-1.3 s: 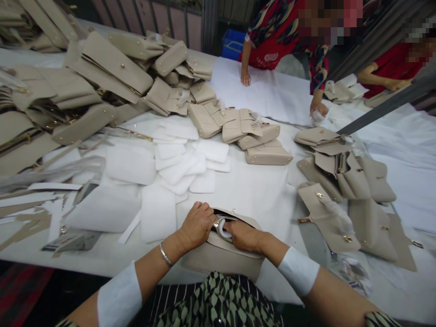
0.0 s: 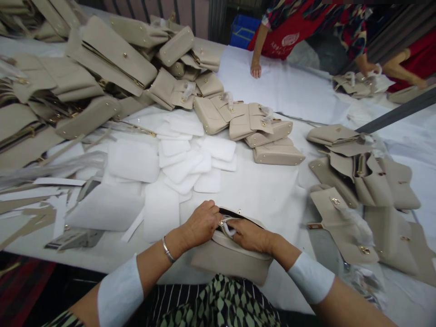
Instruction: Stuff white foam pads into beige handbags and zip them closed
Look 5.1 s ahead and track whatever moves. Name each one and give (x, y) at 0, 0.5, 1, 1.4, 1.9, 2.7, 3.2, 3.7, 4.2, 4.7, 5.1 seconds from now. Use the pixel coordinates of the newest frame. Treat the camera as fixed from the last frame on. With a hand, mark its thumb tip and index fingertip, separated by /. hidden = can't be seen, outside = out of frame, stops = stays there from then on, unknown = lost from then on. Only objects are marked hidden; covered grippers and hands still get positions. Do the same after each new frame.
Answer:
white foam pad: (228, 229) (227, 229) (226, 229) (225, 227) (222, 228) (246, 231) (261, 233) (259, 233) (252, 231) (245, 229) (240, 226)
left hand: (220, 220)/(218, 224) (217, 217)/(215, 224) (222, 225)/(218, 221) (220, 225)/(221, 223) (218, 222)/(221, 223) (247, 235)/(246, 235) (252, 233)/(251, 236) (255, 230)/(251, 231) (251, 230)/(249, 234) (253, 233)/(250, 235) (228, 227)/(228, 212)
right hand: (233, 235)/(222, 229) (225, 226)/(223, 229) (226, 240)/(218, 227) (221, 250)/(213, 235) (217, 244)/(218, 229) (271, 236)/(264, 229) (274, 237)/(268, 235) (273, 238)/(266, 234) (264, 238)/(259, 241) (269, 237)/(262, 238) (265, 240)/(265, 242)

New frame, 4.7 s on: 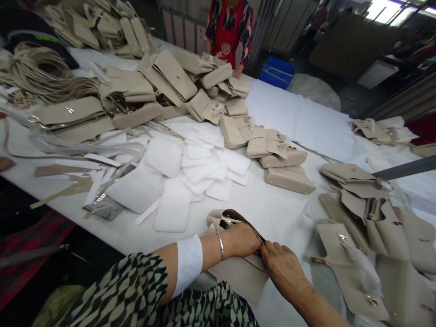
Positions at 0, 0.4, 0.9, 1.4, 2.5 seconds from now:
beige handbag: (237, 259) (234, 255) (229, 254) (231, 250) (233, 251)
left hand: (255, 246)/(252, 248) (234, 233)/(236, 219) (221, 221)/(222, 219) (221, 218)/(222, 217) (225, 218)/(223, 218)
right hand: (270, 254)/(264, 255) (267, 256)/(266, 258) (229, 220)/(235, 224) (227, 214)/(228, 218) (261, 244)/(259, 244)

